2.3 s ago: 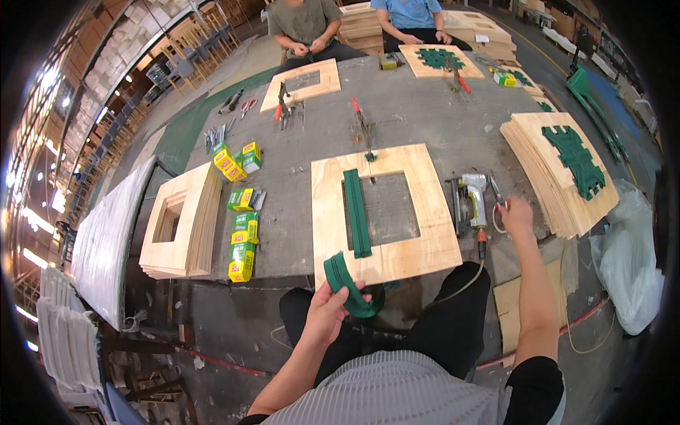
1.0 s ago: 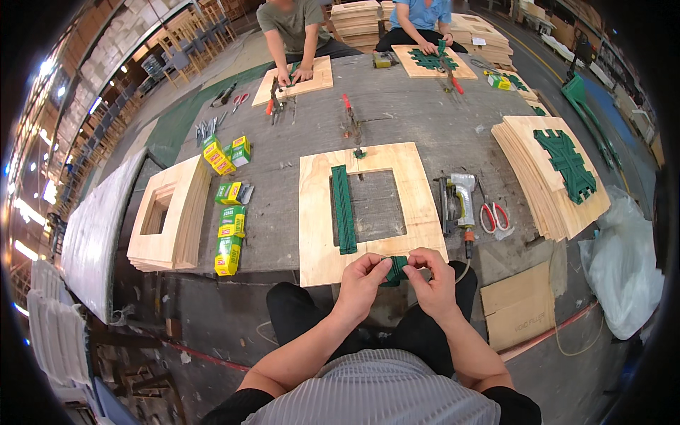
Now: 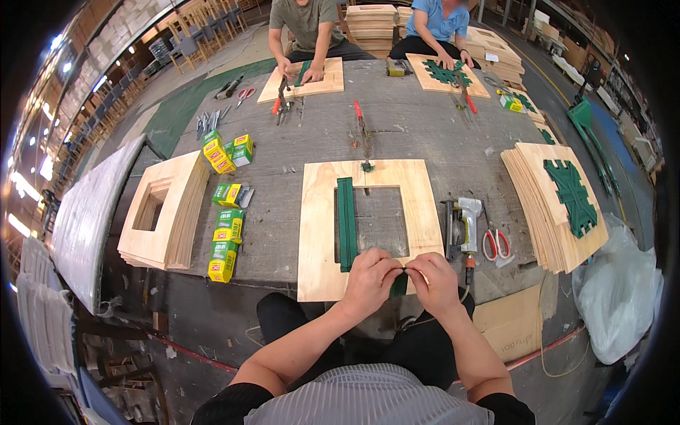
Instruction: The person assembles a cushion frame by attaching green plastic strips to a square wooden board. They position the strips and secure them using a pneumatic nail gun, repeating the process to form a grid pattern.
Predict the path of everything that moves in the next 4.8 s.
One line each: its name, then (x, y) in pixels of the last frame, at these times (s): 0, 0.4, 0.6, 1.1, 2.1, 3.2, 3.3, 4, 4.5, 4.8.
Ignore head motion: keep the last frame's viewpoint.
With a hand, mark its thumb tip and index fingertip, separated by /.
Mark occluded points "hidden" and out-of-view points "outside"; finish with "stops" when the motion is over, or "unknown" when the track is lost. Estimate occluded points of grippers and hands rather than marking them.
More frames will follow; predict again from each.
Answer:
pneumatic staple gun: (467, 223) (467, 223) (467, 223) (467, 223) (474, 218) (411, 186) (412, 187) (404, 182) (407, 186) (413, 185)
long green webbing strip: (401, 280) (398, 248) (400, 239) stops
left hand: (397, 269)/(397, 263) (388, 229)/(385, 212) (393, 218)/(389, 200) (388, 204)/(386, 182) (388, 201)/(387, 178) (392, 204)/(388, 179) (392, 203)/(388, 181) (389, 202)/(387, 195) stops
right hand: (411, 269)/(413, 265) (398, 197)/(399, 197) (394, 182)/(395, 182) (391, 181)/(394, 180) (469, 219)/(476, 217) (395, 184)/(402, 183) (396, 184)/(401, 184) (387, 184)/(393, 183) (392, 188)/(397, 185) (395, 184)/(401, 183)

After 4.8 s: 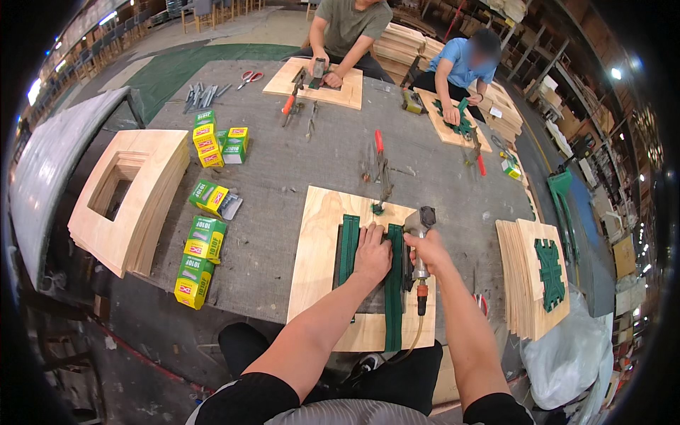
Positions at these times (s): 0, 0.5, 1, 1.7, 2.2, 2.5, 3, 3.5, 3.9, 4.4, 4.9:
pneumatic staple gun: (421, 240) (465, 265) (466, 279) stops
long green webbing strip: (394, 289) (394, 288) (381, 288) (392, 317) (396, 306) (394, 295) (392, 305) (391, 304) (386, 297) (387, 290) (384, 285)
left hand: (390, 248)/(389, 243) (394, 245)/(384, 235) (387, 241)/(374, 240) (394, 350)/(398, 363) (367, 377)/(363, 366) (373, 346)/(402, 325) (370, 342)/(398, 329) (370, 343)/(398, 334) (370, 346)/(397, 338) (369, 352)/(364, 344) (388, 346)/(387, 333)
right hand: (404, 235)/(408, 234) (461, 251)/(458, 254) (477, 300)/(483, 289) (425, 343)/(409, 343) (391, 325)/(381, 333) (383, 337)/(373, 344) (381, 352)/(371, 361) (382, 356)/(373, 365) (375, 350)/(368, 360) (377, 340)/(372, 349) (370, 344)/(369, 342)

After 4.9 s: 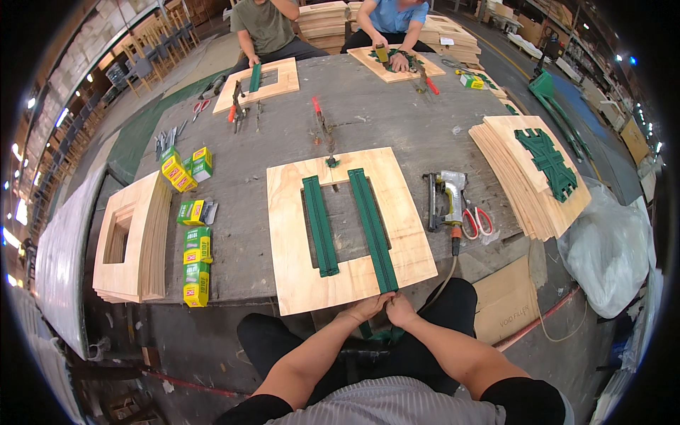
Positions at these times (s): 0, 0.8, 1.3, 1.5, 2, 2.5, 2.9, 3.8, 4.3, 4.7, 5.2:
pneumatic staple gun: (452, 194) (453, 193) (432, 246) (411, 273) (403, 280) (395, 284) (407, 285) (410, 278) (403, 277) (392, 280) (453, 254)
long green webbing strip: (374, 234) (378, 235) (377, 230) (380, 233) (380, 232) (382, 228) (380, 228) (369, 254) (370, 255) (369, 256) (378, 244)
left hand: (395, 293)/(394, 280) (393, 293)/(392, 272) (396, 285)/(392, 266) (393, 287)/(392, 272) (398, 289)/(392, 276) (397, 289)/(391, 282) (400, 290)/(396, 289) (375, 228)/(382, 234) (376, 227)/(383, 233) (376, 226)/(383, 233) (385, 257)/(377, 262)
right hand: (384, 298)/(384, 297) (459, 198)/(468, 198) (426, 241)/(430, 239) (404, 277)/(406, 272) (395, 282)/(399, 283) (387, 285)/(391, 282) (397, 279)/(401, 278) (397, 276)/(401, 273) (393, 279)/(399, 273) (384, 283)/(391, 279) (447, 241)/(448, 242)

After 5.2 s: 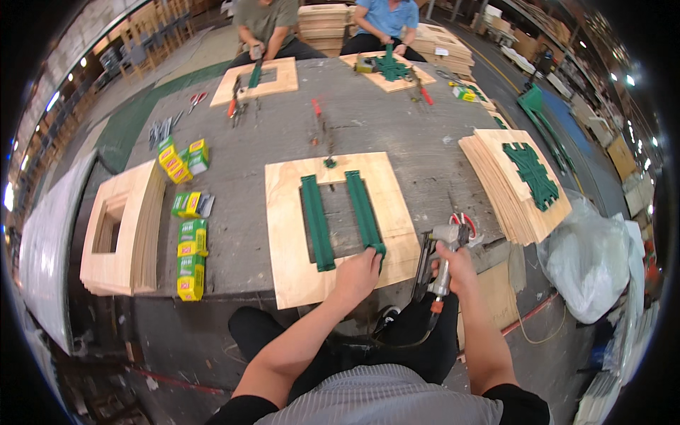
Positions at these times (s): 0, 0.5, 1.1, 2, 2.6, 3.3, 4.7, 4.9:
pneumatic staple gun: (443, 253) (438, 201) stops
red-handled scissors: (460, 218) (460, 219) (459, 220) (404, 260) (422, 237) (477, 219) stops
long green webbing strip: (372, 242) (373, 246) (376, 246) (357, 270) (341, 264) (360, 262) (409, 292) (419, 301)
left hand: (378, 255)/(370, 259) (378, 266)/(370, 269) (380, 263)/(372, 266) (364, 229)/(368, 244) (333, 241)/(341, 245) (350, 246)/(359, 240) (362, 261)/(371, 254) (340, 260)/(349, 251)
right hand: (436, 241)/(437, 243) (426, 194)/(425, 199) (462, 227)/(466, 210) (407, 267)/(404, 252) (416, 242)/(425, 227) (375, 293)/(368, 263) unknown

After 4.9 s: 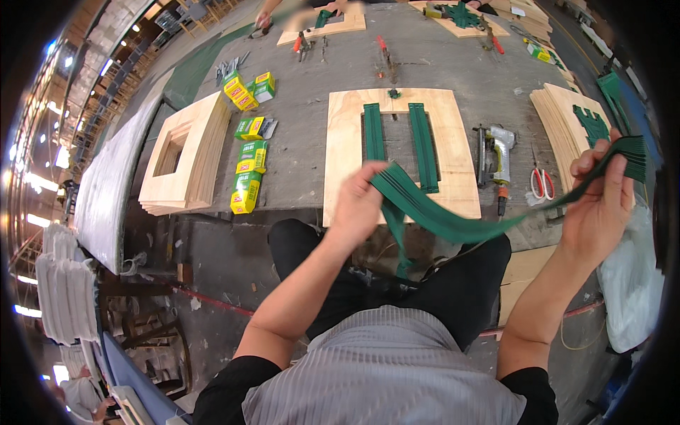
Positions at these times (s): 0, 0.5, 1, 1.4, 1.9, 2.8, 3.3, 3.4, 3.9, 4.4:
long green webbing strip: (459, 227) (443, 211) (418, 213) (398, 223) (394, 230) (401, 225) (399, 221) (399, 215) (406, 173) (406, 172)
left hand: (388, 178)/(398, 169) (354, 160)/(368, 136) (396, 220)/(398, 205) (392, 209)/(393, 211) (392, 213)/(393, 215) (397, 212)/(396, 205) (398, 204)/(396, 199) (399, 195)/(396, 191) (400, 146)/(395, 131) (400, 128)/(394, 110)
right hand: (621, 164)/(609, 131) (607, 163)/(599, 138) (424, 197)/(429, 204) (411, 212)/(411, 210) (407, 219)/(406, 210) (415, 211)/(416, 203) (411, 202)/(412, 197) (411, 194)/(411, 188) (402, 115)/(404, 115) (398, 109)/(402, 109)

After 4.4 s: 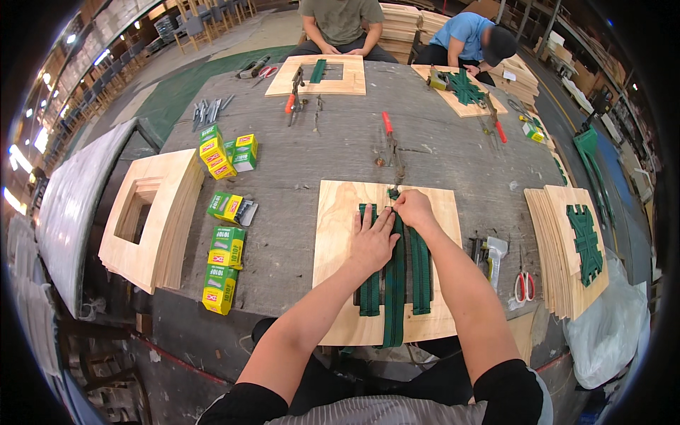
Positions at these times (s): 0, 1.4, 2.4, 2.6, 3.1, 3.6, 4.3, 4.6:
pneumatic staple gun: (494, 256) (450, 231) (415, 219) (414, 219) (408, 217) (407, 219) (421, 219) (470, 240)
left hand: (397, 234)/(392, 212) (399, 233)/(394, 209) (398, 234)/(393, 208) (398, 234)/(392, 208) (394, 236)/(392, 225) (391, 238)/(391, 231) (392, 235)/(393, 228) (391, 251)/(390, 240)
right hand: (395, 206)/(398, 204) (447, 219)/(450, 220) (402, 210)/(407, 209) (402, 211)/(405, 211) (395, 208)/(400, 208) (393, 214)/(398, 214) (407, 213)/(412, 212) (468, 221)/(468, 226)

